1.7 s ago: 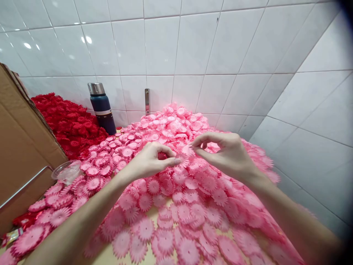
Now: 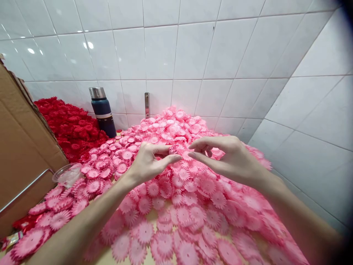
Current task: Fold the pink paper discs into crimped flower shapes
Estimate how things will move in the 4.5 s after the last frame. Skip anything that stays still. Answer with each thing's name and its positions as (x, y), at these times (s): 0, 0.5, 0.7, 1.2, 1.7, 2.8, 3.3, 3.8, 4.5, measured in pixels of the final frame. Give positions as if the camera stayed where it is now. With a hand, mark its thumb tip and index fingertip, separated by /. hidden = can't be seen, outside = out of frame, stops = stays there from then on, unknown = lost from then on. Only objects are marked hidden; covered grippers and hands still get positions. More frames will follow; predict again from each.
small stack of pink paper discs: (175, 151) (178, 152) (186, 156) (189, 160) (190, 161) (189, 159) (191, 163) (191, 167) (200, 162)
left hand: (184, 156)/(168, 167) (182, 157)/(180, 164) (186, 165)/(194, 153) (188, 171)/(196, 150) (192, 172)/(199, 157) (180, 165)/(173, 176) (183, 169)/(175, 177) (183, 174)/(177, 183) (181, 169)/(173, 185)
right hand: (192, 154)/(191, 155) (190, 156)/(188, 160) (191, 162)/(189, 164) (192, 167)/(194, 172) (198, 165)/(204, 171) (201, 162)/(204, 167) (202, 165)/(209, 172) (198, 170)/(201, 173) (207, 156)/(228, 162)

